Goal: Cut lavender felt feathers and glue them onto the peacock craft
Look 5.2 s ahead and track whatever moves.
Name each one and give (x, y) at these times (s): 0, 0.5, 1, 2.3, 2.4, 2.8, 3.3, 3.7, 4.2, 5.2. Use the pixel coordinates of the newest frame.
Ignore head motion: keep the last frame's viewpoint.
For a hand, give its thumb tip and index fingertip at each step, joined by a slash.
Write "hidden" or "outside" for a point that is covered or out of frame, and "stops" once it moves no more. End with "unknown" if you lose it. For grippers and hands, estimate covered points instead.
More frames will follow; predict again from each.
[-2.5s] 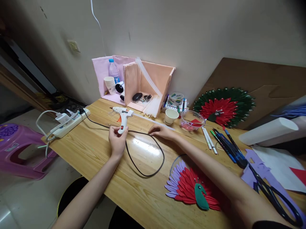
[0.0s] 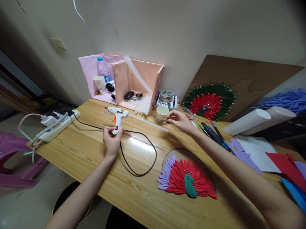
white hot glue gun: (118, 116) (120, 116) (122, 116) (123, 116) (122, 116) (118, 117) (126, 115) (131, 116) (134, 119) (130, 124)
left hand: (123, 128)/(115, 130) (124, 128)/(116, 130) (126, 128)/(117, 129) (126, 129)/(119, 131) (125, 128)/(118, 130) (120, 127)/(117, 130) (124, 130)/(122, 129) (126, 131)/(124, 128) (127, 131)/(130, 129) (125, 133)/(125, 131)
right hand: (165, 121)/(167, 119) (169, 132)/(169, 131) (187, 106)/(183, 105) (178, 109)/(172, 107) (174, 114)/(169, 112) (156, 125)/(154, 127) (133, 136)/(134, 138) (143, 145)/(141, 155) (157, 147)/(144, 156) (219, 152)/(208, 154)

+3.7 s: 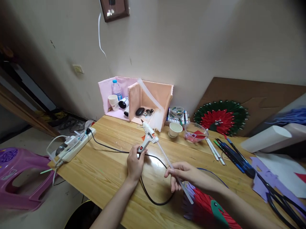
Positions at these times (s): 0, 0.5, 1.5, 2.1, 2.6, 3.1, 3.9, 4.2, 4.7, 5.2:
white hot glue gun: (149, 135) (152, 138) (147, 142) stops
red and lavender felt peacock craft: (209, 204) (209, 204) (209, 204) (209, 204) (211, 188) (228, 180) (262, 188) stops
black scissors: (274, 194) (274, 194) (274, 194) (274, 194) (274, 194) (278, 194) outside outside outside (302, 198)
folded lavender felt piece: (265, 179) (265, 179) (265, 179) (265, 179) (265, 179) (265, 179) (270, 166) (274, 194) (277, 171) (239, 142)
left hand: (145, 151)/(142, 147) (146, 151)/(148, 148) (142, 151)/(140, 148) (191, 203)/(177, 176) (194, 198)/(187, 165) (250, 207)/(247, 186) (265, 154)/(258, 153) (282, 173)/(278, 175) outside/(293, 181) (273, 156)/(257, 156)
right hand: (169, 170)/(166, 179) (186, 173)/(170, 181) (245, 175)/(233, 176) (233, 180)/(229, 179) (240, 180)/(235, 178) (286, 192)/(284, 190) outside outside/(303, 203) (297, 192)/(301, 197) outside/(276, 189)

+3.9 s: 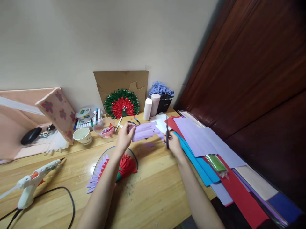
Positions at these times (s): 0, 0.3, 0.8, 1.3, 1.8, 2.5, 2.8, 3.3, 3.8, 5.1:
black scissors: (167, 135) (164, 140) (162, 141) (155, 143) (153, 145) (167, 138) (167, 137) (171, 135) (148, 152) (149, 154)
folded lavender felt piece: (145, 131) (145, 151) (148, 133) (127, 125) (127, 125) (147, 137) (148, 143) (148, 134) (147, 127) (144, 133)
left hand: (135, 127)/(136, 128) (138, 138)/(140, 139) (152, 136)/(150, 136) (136, 127)/(134, 131) (136, 129)/(133, 132) (140, 139)/(138, 138) (140, 142)/(140, 139) (141, 134)/(139, 136) (141, 130)/(139, 131) (144, 134)/(141, 137)
right hand: (161, 134)/(162, 136) (155, 143)/(155, 146) (151, 142)/(156, 142) (158, 139)/(146, 147) (153, 141)/(143, 149) (158, 135)/(156, 138) (154, 141)/(158, 139) (168, 129)/(162, 134) (149, 149)/(140, 160) (142, 150)/(143, 158)

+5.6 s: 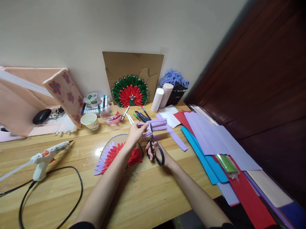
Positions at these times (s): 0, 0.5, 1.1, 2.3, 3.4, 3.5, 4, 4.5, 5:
black scissors: (153, 144) (154, 146) (162, 139) (178, 130) (171, 133) (175, 131) (192, 129) (194, 128) (187, 129)
folded lavender felt piece: (156, 126) (155, 126) (157, 131) (163, 125) (156, 131) (161, 127) (182, 123) (184, 121) (176, 124)
lavender felt scraps: hidden hidden (149, 134) (152, 146) (152, 146) (152, 146) (160, 144) (162, 125) (146, 118)
left hand: (150, 124)/(147, 126) (152, 126)/(151, 127) (151, 134)/(151, 135) (164, 133)/(159, 131) (159, 129)/(156, 127) (161, 138)/(158, 132) (157, 143)/(159, 138) (162, 130)/(162, 128) (145, 119)/(145, 120)
right hand: (155, 142)/(147, 149) (151, 142)/(147, 149) (165, 135)/(155, 142) (166, 129)/(170, 129) (162, 133)/(165, 133) (166, 131)/(170, 132) (180, 126)/(184, 128) (183, 125)/(186, 127) (177, 127)/(180, 128)

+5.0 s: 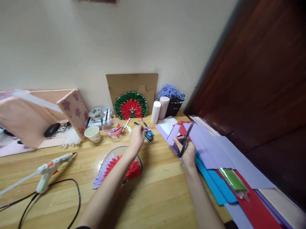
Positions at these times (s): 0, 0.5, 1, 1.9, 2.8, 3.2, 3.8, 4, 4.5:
black scissors: (185, 141) (172, 144) (168, 143) (152, 154) stops
folded lavender felt piece: (173, 135) (159, 139) (153, 139) (137, 128) (141, 131) (140, 130) (144, 131) stops
lavender felt scraps: (145, 130) (114, 129) stops
left hand: (144, 130)/(144, 131) (130, 126)/(131, 127) (158, 146)/(157, 144) (144, 131)/(142, 131) (147, 134)/(146, 134) (147, 134)/(146, 134) (148, 134)/(146, 135) (148, 135)/(147, 136) (144, 132)/(143, 133)
right hand: (174, 138)/(178, 139) (160, 144)/(165, 143) (158, 144)/(161, 144) (159, 152)/(143, 162) (158, 151)/(145, 161) unknown

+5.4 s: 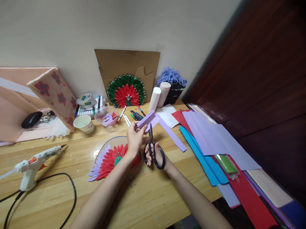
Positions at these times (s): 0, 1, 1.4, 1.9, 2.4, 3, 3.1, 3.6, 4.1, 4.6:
black scissors: (153, 146) (148, 150) (151, 146) (151, 147) (151, 146) (152, 146) stops
folded lavender felt piece: (148, 121) (147, 130) (149, 131) (150, 130) (149, 130) (146, 131) (147, 131) (153, 132) stops
left hand: (147, 125)/(143, 124) (142, 122)/(137, 120) (147, 123)/(144, 125) (148, 125)/(146, 129) (147, 124)/(144, 127) (147, 124)/(146, 127) (147, 124)/(146, 127) (152, 128)/(150, 126) (153, 127)/(150, 127) (153, 128)/(150, 130)
right hand: (157, 142)/(146, 152) (149, 149)/(145, 157) (153, 146)/(147, 154) (158, 144)/(146, 155) (154, 146)/(146, 154) (162, 142)/(145, 157) (162, 141)/(145, 157) (158, 144)/(147, 153) (155, 146)/(147, 152) (157, 145)/(149, 151)

